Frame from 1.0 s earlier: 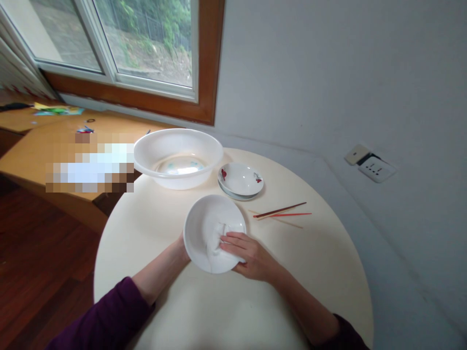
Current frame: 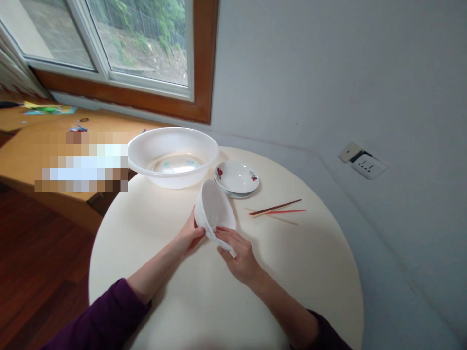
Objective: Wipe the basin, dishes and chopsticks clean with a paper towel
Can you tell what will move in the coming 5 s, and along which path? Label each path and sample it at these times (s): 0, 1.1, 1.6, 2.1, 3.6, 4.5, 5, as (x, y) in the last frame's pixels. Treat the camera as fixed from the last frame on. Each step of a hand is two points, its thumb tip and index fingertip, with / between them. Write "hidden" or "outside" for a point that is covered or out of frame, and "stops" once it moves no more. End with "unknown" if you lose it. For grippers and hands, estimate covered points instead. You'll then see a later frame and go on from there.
plain white bowl: (215, 214) (212, 221) (210, 222) (211, 223) (217, 217) (217, 216) (207, 230)
left hand: (207, 229)/(212, 206) (192, 207)/(210, 212) (195, 209)/(209, 209) unknown
right hand: (219, 246)/(211, 236) (218, 255)/(211, 244) (215, 257)/(210, 246) (219, 253)/(214, 245) (226, 245)/(221, 242) (222, 252)/(218, 245) (221, 260)/(216, 253)

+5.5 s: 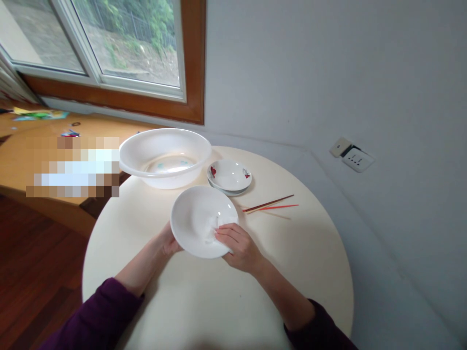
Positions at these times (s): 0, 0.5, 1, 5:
white paper towel: (212, 229) (213, 229) (229, 215) hidden
left hand: (192, 207)/(204, 205) (181, 202)/(196, 201) (181, 202)/(194, 201) unknown
right hand: (220, 244)/(212, 241) (216, 244)/(215, 240) (235, 227)/(227, 216) unknown

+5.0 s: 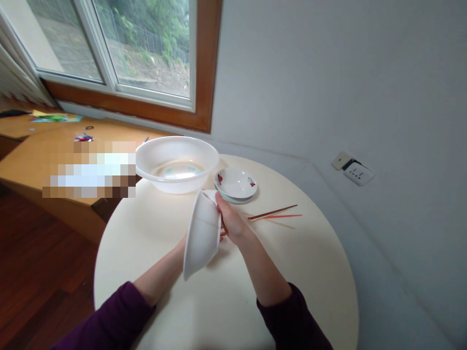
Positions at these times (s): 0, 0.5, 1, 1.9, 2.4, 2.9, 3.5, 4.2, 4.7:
plain white bowl: hidden hidden (197, 220) (202, 225) hidden hidden (205, 226) (210, 225) (208, 219)
white paper towel: hidden hidden hidden (227, 222) (210, 210) (214, 208) (229, 215) (235, 228) (239, 236)

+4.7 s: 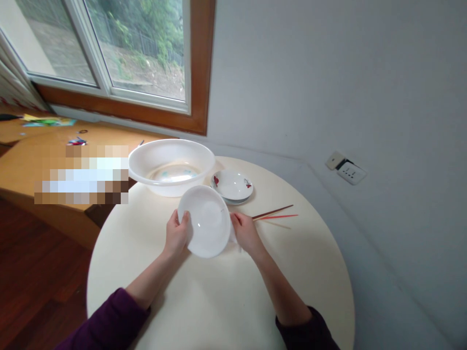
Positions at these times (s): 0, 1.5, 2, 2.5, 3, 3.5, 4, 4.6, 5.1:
plain white bowl: (204, 222) (235, 193) (237, 182) (236, 181) (236, 179) (233, 181) (235, 182) (233, 183) (232, 184)
white paper towel: (235, 238) (230, 231) (229, 216) (229, 214) stops
right hand: (228, 213)/(224, 222) (239, 212)/(233, 222) (236, 201)/(230, 207) (235, 200)/(231, 207) (234, 198)/(231, 204) (235, 197)/(229, 203) (237, 197)/(231, 203) stops

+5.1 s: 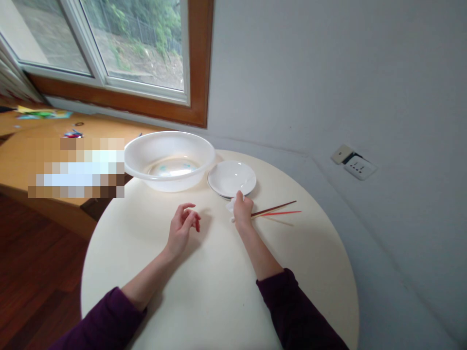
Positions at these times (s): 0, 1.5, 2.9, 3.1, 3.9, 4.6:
white paper towel: (231, 207) (232, 207) (234, 208) (233, 208) (229, 208) (219, 206)

